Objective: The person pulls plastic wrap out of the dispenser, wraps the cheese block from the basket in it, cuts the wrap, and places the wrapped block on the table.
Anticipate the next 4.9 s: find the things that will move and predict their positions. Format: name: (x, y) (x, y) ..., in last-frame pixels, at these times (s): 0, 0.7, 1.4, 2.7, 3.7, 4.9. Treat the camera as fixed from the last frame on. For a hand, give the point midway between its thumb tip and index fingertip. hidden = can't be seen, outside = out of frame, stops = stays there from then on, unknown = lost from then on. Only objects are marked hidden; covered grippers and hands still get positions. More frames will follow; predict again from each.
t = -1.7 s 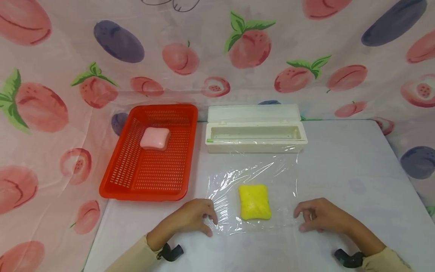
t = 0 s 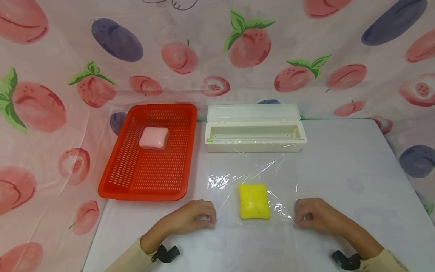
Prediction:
left hand: (215, 226) (212, 217) (231, 224) (234, 222) (229, 227) (229, 210)
right hand: (296, 225) (292, 218) (279, 221) (276, 226) (277, 226) (274, 212)

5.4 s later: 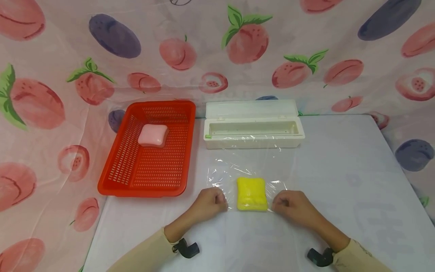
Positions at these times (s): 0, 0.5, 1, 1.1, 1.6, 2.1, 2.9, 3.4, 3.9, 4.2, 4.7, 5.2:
yellow cheese block: (251, 194) (251, 194) (251, 194) (251, 194) (251, 194) (251, 194) (252, 194) (253, 188) (252, 175) (251, 171) (250, 167) (250, 164)
clear plastic wrap sheet: (251, 181) (252, 180) (252, 180) (252, 180) (252, 180) (252, 180) (253, 180) (254, 174) (253, 165) (252, 163) (251, 161) (250, 159)
left hand: (226, 204) (221, 203) (215, 203) (214, 203) (212, 202) (239, 209) (245, 209) (245, 190) (242, 171) (243, 159) (241, 154) (240, 153)
right hand: (274, 206) (277, 207) (285, 207) (286, 208) (287, 207) (273, 210) (264, 209) (264, 190) (261, 175) (260, 165) (259, 155) (258, 150)

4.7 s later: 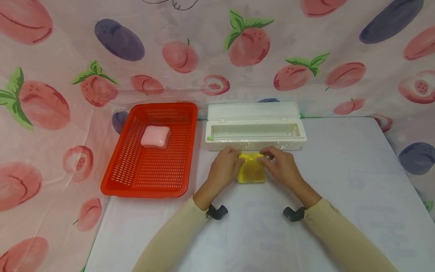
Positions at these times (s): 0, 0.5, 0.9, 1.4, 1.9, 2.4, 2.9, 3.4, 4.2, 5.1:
yellow cheese block: (251, 168) (251, 165) (251, 164) (250, 164) (250, 162) (244, 161) stops
clear plastic wrap sheet: (251, 162) (251, 161) (251, 160) (251, 160) (250, 159) (245, 159) (232, 159) stops
left hand: (243, 155) (242, 154) (244, 161) (242, 160) (241, 159) (220, 149) (212, 141) (215, 138) stops
right hand: (260, 156) (260, 152) (262, 154) (261, 158) (261, 157) (255, 151) (228, 135) (213, 133) (211, 137) (216, 138)

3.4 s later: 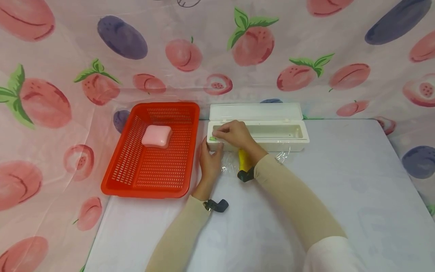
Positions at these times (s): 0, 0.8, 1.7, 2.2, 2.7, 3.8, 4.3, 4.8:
right hand: (215, 133) (213, 137) (218, 138) (221, 136) (224, 138) (227, 137) stops

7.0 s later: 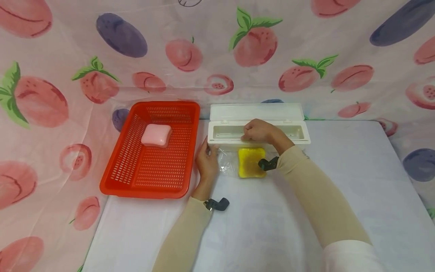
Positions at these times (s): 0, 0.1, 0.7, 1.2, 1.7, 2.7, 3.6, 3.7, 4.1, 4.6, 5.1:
clear plastic wrap sheet: (249, 160) (249, 160) (249, 160) (249, 160) (249, 160) (249, 160) (249, 160) (249, 160) (249, 160) (249, 160) (254, 170)
left hand: (214, 139) (214, 139) (214, 138) (214, 138) (214, 137) (214, 138) (213, 139) (213, 139) (213, 139) (213, 148) (219, 149)
right hand: (247, 137) (248, 137) (257, 137) (263, 137) (270, 137) (289, 137) (310, 139) (310, 139) (307, 140) (307, 140) (287, 152)

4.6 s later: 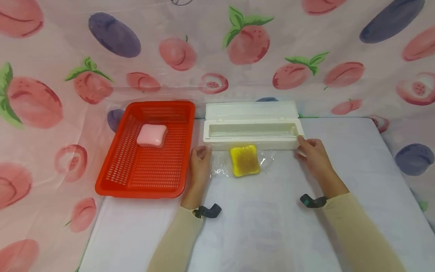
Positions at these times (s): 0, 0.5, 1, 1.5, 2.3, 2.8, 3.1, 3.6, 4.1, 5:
yellow cheese block: (245, 161) (245, 161) (244, 161) (245, 169) (250, 173) (250, 175) (252, 177) (251, 182) stops
clear plastic wrap sheet: (245, 160) (244, 161) (246, 161) (247, 168) (255, 171) (253, 175) (251, 179) (251, 186) stops
left hand: (209, 147) (215, 148) (218, 151) (214, 158) (241, 154) (246, 159) (244, 167) (239, 180) (238, 183) (240, 162)
right hand: (301, 137) (282, 150) (282, 155) (286, 161) (292, 164) (277, 177) (272, 174) (263, 176) (259, 177) (259, 164)

